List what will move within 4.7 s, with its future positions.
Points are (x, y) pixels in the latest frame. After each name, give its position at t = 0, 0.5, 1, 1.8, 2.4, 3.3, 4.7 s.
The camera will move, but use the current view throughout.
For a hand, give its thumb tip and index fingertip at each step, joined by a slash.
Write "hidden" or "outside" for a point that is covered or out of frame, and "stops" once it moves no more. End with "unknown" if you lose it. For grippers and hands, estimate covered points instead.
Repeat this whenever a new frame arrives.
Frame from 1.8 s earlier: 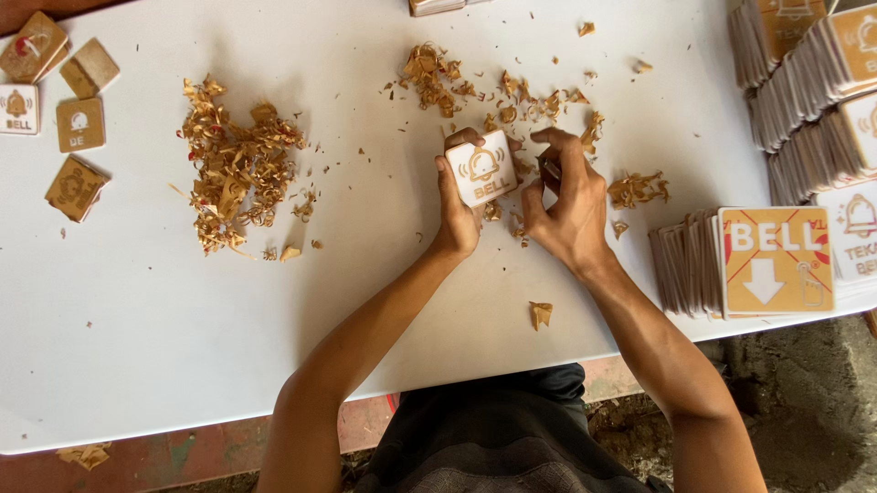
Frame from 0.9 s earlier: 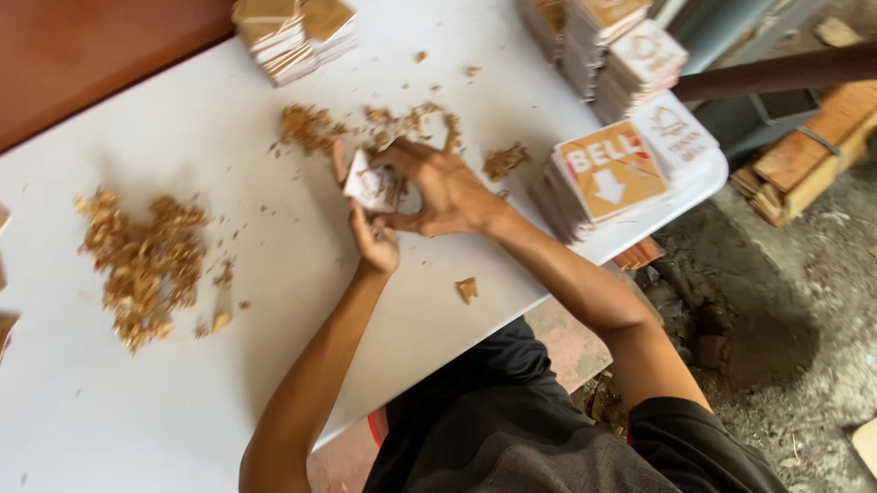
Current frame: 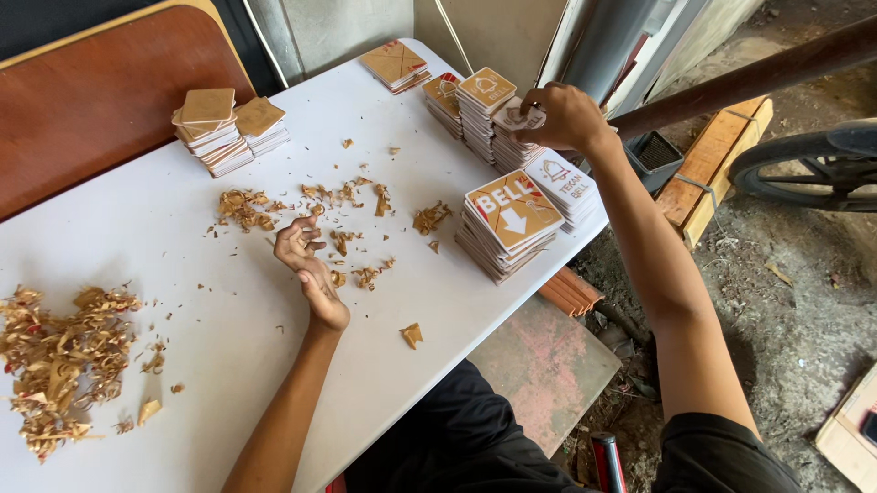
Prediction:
small square bell sign with brown masking paper: (208, 105) (208, 105) (208, 105) (240, 63) (253, 231) (280, 248) (276, 249)
slim metal craft knife: hidden hidden hidden (292, 90) (291, 201) (315, 248) (318, 249)
left hand: (301, 274)/(299, 228) (306, 269)/(307, 228) (315, 270)/(342, 267) (296, 285)/(323, 277) (239, 218)/(245, 201) (231, 248)/(265, 218) (231, 253)/(270, 224)
right hand: (515, 137)/(524, 110) (459, 100)/(465, 50) (408, 24)/(395, 31) (255, 56)/(265, 62) (297, 204)/(266, 181) (303, 251)/(295, 250) (306, 251)/(297, 251)

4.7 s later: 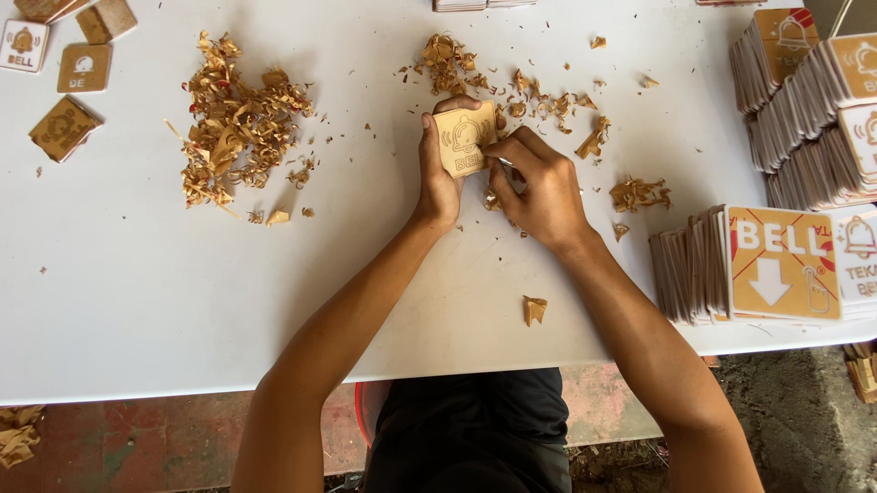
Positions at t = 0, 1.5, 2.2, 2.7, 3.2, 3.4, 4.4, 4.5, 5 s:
small square bell sign with brown masking paper: (466, 138) (455, 128) stops
slim metal craft knife: (507, 164) (487, 187) (489, 191) (492, 178) (496, 165) (481, 174) (490, 189) stops
left hand: (419, 116)/(473, 103) (421, 112)/(457, 104) (422, 112)/(458, 103) (423, 112)/(456, 103) (418, 112)/(454, 98) (418, 111)/(457, 98) (422, 111)/(454, 106) stops
right hand: (492, 158)/(484, 154) (477, 180)/(463, 175) (481, 185)/(464, 181) (469, 178)/(458, 177) (489, 165)/(479, 148) (472, 174)/(465, 164) (474, 181)/(459, 174) stops

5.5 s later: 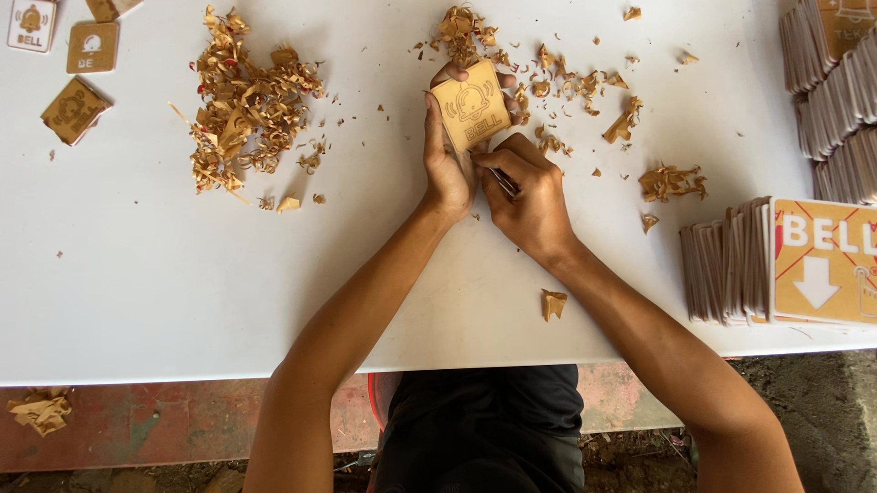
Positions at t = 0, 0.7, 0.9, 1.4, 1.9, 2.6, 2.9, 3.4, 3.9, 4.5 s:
small square bell sign with brown masking paper: (470, 105) (470, 104) (469, 104) (474, 104) (484, 108) (484, 106) (475, 104) (515, 118) (531, 135) (484, 105)
slim metal craft knife: (502, 179) (501, 178) (499, 179) (501, 168) (502, 161) (503, 149) (520, 155) (524, 143) (576, 124) (624, 109)
left hand: (431, 94)/(465, 87) (435, 89)/(467, 61) (422, 92)/(464, 64) (447, 100)/(461, 59) (447, 110)/(487, 85) (445, 97)/(491, 71) (439, 98)/(483, 67) (474, 107)/(528, 86) (508, 114)/(560, 90) (446, 91)/(497, 54)
right hand: (482, 166)/(476, 166) (481, 164)/(474, 161) (479, 163)/(472, 161) (479, 157)/(476, 154) (484, 155)/(484, 156) (487, 149)/(489, 138) (497, 168)/(506, 128) (512, 143)/(510, 129) (564, 120)/(543, 117) (618, 114)/(599, 63)

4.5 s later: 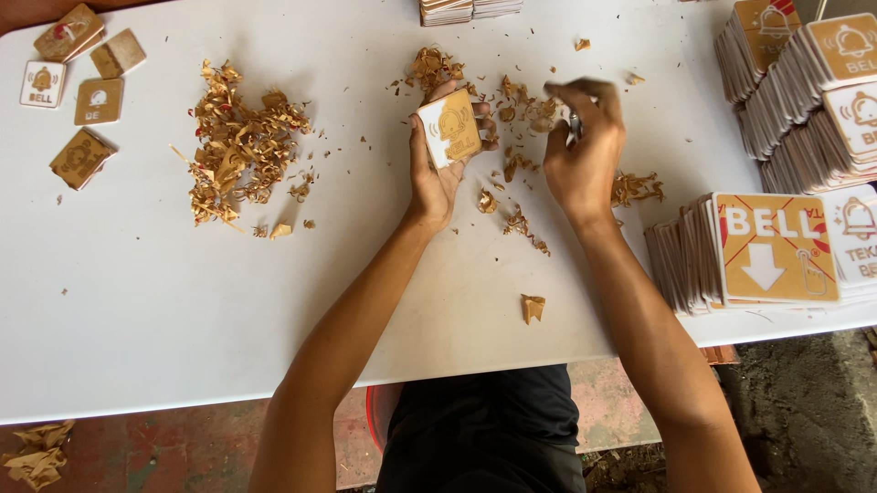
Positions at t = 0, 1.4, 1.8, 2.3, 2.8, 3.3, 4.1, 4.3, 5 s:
small square bell sign with brown masking paper: (449, 129) (432, 129) (432, 129) (436, 130) (442, 132) (449, 133) (445, 136) (457, 141) (465, 139)
slim metal craft knife: (574, 125) (505, 169) (499, 176) (499, 173) (500, 173) (506, 161) (517, 139) (514, 153) (516, 154)
left hand: (414, 118)/(457, 85) (394, 121)/(429, 104) (394, 123)/(429, 106) (398, 124)/(437, 103) (406, 123)/(445, 100) (408, 119)/(436, 92) (410, 121)/(446, 107) (424, 135)/(467, 115) (436, 151)/(474, 99)
right hand: (570, 130)/(547, 87) (491, 162)/(472, 151) (490, 165)/(474, 157) (491, 163)/(473, 150) (491, 160)/(474, 150) (488, 156)/(478, 153) (511, 143)/(507, 123) (477, 148)/(489, 161) (482, 150)/(490, 157)

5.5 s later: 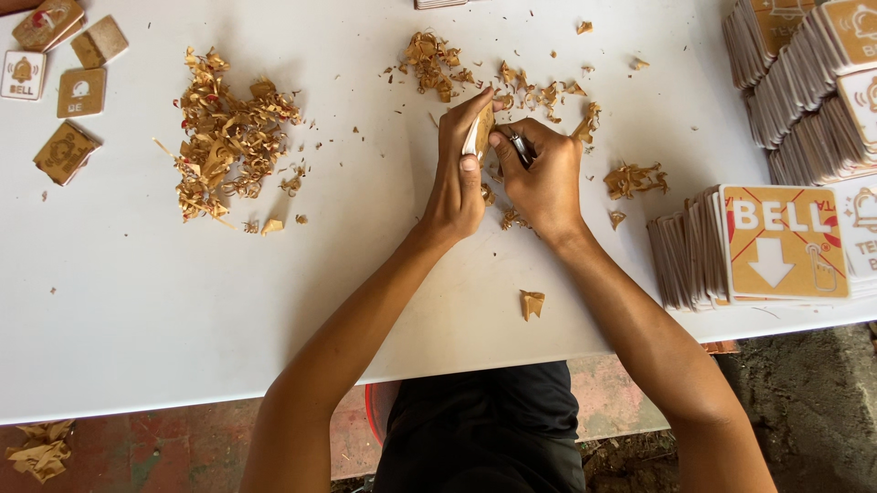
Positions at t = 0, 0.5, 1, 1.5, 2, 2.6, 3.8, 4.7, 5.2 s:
small square bell sign with brown masking paper: (478, 133) (473, 135) (473, 137) (486, 142) (498, 169) (463, 132) (468, 131) (454, 93) (462, 103)
slim metal craft knife: (519, 147) (517, 146) (524, 141) (527, 139) (561, 130) (573, 116) (507, 158) (632, 142) (634, 153)
left hand: (461, 159)/(487, 98) (455, 158)/(476, 95) (457, 159)/(476, 98) (467, 164)/(494, 102) (507, 196)/(532, 118) (437, 144)/(472, 82) (442, 138)/(489, 78) (412, 71)/(456, 46) (422, 77)/(460, 58)
right hand: (495, 134)/(496, 144) (501, 136)/(498, 141) (486, 137)/(493, 138) (512, 135)/(503, 133) (553, 135)/(536, 138) (549, 85)/(557, 128) (479, 156)/(482, 149) (552, 169)/(588, 178) (547, 171)/(555, 165)

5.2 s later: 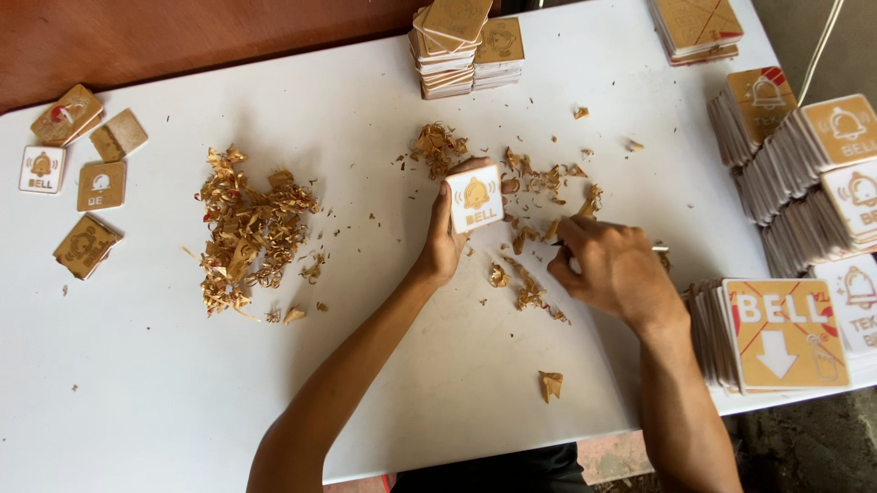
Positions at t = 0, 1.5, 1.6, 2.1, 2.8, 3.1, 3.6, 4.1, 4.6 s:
small square bell sign with brown masking paper: (476, 199) (496, 207) (499, 210) (500, 213) (497, 210) (497, 210) (500, 213) (507, 217) (497, 212)
slim metal craft knife: (641, 248) (535, 216) (531, 222) (530, 230) hidden hidden hidden (565, 221) (558, 262)
left hand: (439, 179)/(471, 155) (460, 192)/(497, 171) (465, 195)/(500, 175) (470, 198)/(503, 177) (459, 199)/(498, 178) (460, 201)/(498, 179) (462, 206)/(499, 185) (471, 203)/(512, 178) (463, 199)/(500, 171)
right hand: (559, 261)/(566, 254) (542, 228)/(532, 219) (534, 229)/(524, 215) (534, 229)/(522, 221) (523, 235)/(512, 224) (522, 232)/(512, 219) (521, 231)/(511, 222) (535, 221)/(545, 205) (553, 268)/(539, 265)

